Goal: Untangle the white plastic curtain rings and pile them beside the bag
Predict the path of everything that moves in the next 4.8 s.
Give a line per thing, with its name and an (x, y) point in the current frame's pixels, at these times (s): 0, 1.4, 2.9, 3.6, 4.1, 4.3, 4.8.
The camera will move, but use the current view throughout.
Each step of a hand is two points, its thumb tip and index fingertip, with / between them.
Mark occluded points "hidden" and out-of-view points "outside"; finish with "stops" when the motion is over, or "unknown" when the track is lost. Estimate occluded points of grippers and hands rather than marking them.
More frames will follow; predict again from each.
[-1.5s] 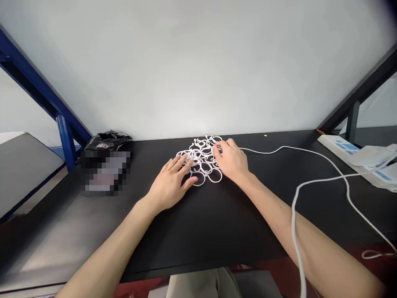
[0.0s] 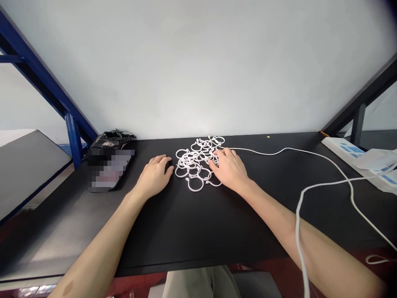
white plastic curtain ring: hidden (178, 173) (182, 171) (186, 172) (176, 164) (154, 160) (145, 162)
left hand: (171, 166)/(170, 160) (175, 163)/(180, 167) (189, 169)/(188, 166) (189, 169)/(190, 168) (182, 164)/(180, 157) (163, 158)/(160, 154) (184, 166)/(183, 161)
right hand: (210, 159)/(213, 156) (192, 176)/(190, 165) (194, 169)/(190, 168) (194, 167)/(194, 168) (196, 162)/(194, 163) (191, 172)/(193, 168) (199, 162)/(199, 165)

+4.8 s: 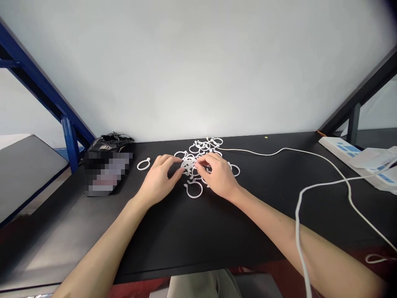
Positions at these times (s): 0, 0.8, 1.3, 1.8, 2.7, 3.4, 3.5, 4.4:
white plastic curtain ring: hidden hidden (184, 168) (185, 171) (188, 170) (191, 172) (191, 173) (163, 159)
left hand: (182, 168)/(182, 162) (186, 171)/(184, 174) (184, 169)/(183, 172) (187, 171)/(185, 174) (186, 167)/(189, 166) (190, 168)/(188, 167) (190, 168)/(189, 168) (171, 159)/(166, 153)
right hand: (198, 164)/(197, 167) (200, 159)/(196, 158) (205, 155)/(197, 151) (211, 149)/(204, 144) (192, 172)/(187, 163) (192, 167)/(190, 170) (192, 167)/(191, 171) (200, 160)/(197, 165)

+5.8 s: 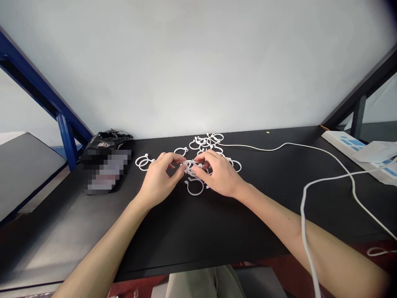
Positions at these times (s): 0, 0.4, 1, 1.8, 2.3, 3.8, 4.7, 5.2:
tangled bunch of white curtain rings: (205, 157) (205, 157) (204, 158) (210, 148) stops
white plastic curtain ring: (187, 167) (186, 165) (186, 164) (192, 173) (193, 167) (143, 163) stops
left hand: (185, 166)/(184, 164) (179, 161)/(180, 158) (180, 162)/(180, 158) (189, 167)/(185, 168) (196, 174)/(193, 159) (184, 166)/(184, 161) (186, 166)/(187, 166) (195, 174)/(194, 158)
right hand: (194, 168)/(195, 164) (197, 163)/(198, 168) (202, 154)/(202, 156) (191, 168)/(190, 171) (193, 160)/(191, 162) (190, 167)/(189, 165) (191, 166)/(193, 170) (194, 158)/(193, 161)

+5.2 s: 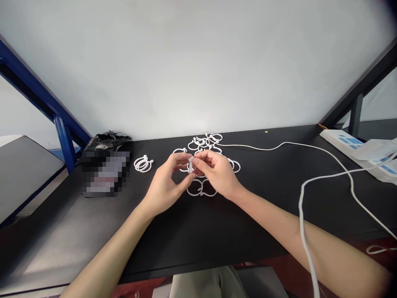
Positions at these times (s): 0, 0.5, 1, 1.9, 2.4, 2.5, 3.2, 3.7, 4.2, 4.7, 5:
white plastic curtain ring: (190, 166) (144, 156) (139, 161) stops
white plastic curtain ring: (194, 188) (193, 186) (194, 176) (190, 173) (183, 166) (171, 161) (153, 162) stops
white plastic curtain ring: (209, 189) hidden hidden (196, 176) (193, 177) (193, 176) (194, 174) (194, 169) (192, 173) (156, 156) (154, 157)
left hand: (194, 174)/(192, 159) (152, 158)/(149, 145) (173, 162)/(173, 157) (187, 169)/(186, 169) (188, 169)/(185, 159) (176, 162)/(173, 153) (187, 173)/(189, 166) (199, 184)/(195, 162) (199, 182)/(194, 169) (161, 161)/(156, 149) (166, 161)/(160, 149)
right hand: (192, 159)/(191, 161) (182, 188)/(190, 183) (186, 176)/(187, 177) (190, 165)/(189, 171) (195, 160)/(190, 162) (195, 162)/(190, 162) (191, 167)/(189, 166) (197, 157)/(198, 157) (192, 161)/(194, 161) (191, 176)/(192, 170) (196, 169)/(195, 172)

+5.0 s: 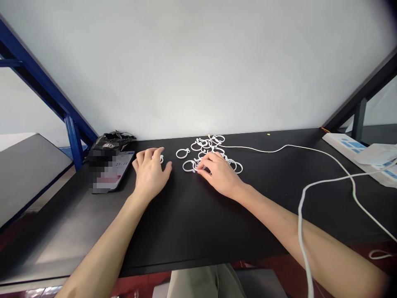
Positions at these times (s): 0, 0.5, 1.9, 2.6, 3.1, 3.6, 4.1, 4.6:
white plastic curtain ring: (202, 169) (191, 159) (190, 168) (172, 167) (161, 166) (161, 166) hidden hidden
left hand: (170, 161)/(164, 150) (194, 168)/(192, 158) (196, 175)/(190, 163) (180, 167)/(179, 155) (194, 182)/(194, 163) (194, 177)/(189, 162) (192, 176)/(192, 162) (191, 176)/(191, 161)
right hand: (199, 169)/(198, 172) (195, 170)/(191, 173) (198, 161)/(199, 157) (195, 171)/(193, 172) (195, 171)/(193, 173) (196, 167)/(193, 165) (196, 168)/(195, 171) (195, 170)/(197, 173)

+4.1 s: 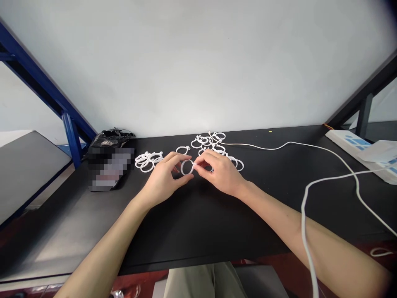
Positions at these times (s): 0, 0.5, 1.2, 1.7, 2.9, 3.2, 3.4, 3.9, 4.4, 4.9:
white plastic curtain ring: (187, 167) (187, 167) (164, 172) (146, 177) stops
white plastic curtain ring: hidden hidden (207, 167) (193, 160) (190, 163) (189, 164) (189, 165) (171, 152) (171, 154) (160, 146)
left hand: (192, 174)/(192, 160) (191, 173)/(191, 158) (163, 160)/(153, 153) (196, 172)/(192, 160) (187, 155)/(187, 156) (186, 157)/(186, 156) (185, 158)/(184, 159) (165, 149)/(163, 151) (163, 151)/(163, 152) (153, 145)/(152, 146)
right hand: (197, 166)/(196, 168) (195, 168)/(197, 170) (203, 171)/(207, 171) (196, 165)/(197, 169) (195, 166)/(194, 170) (195, 168)/(193, 172) (196, 168)/(192, 171) (199, 166)/(196, 163) (193, 175)/(194, 163) (199, 167)/(201, 167)

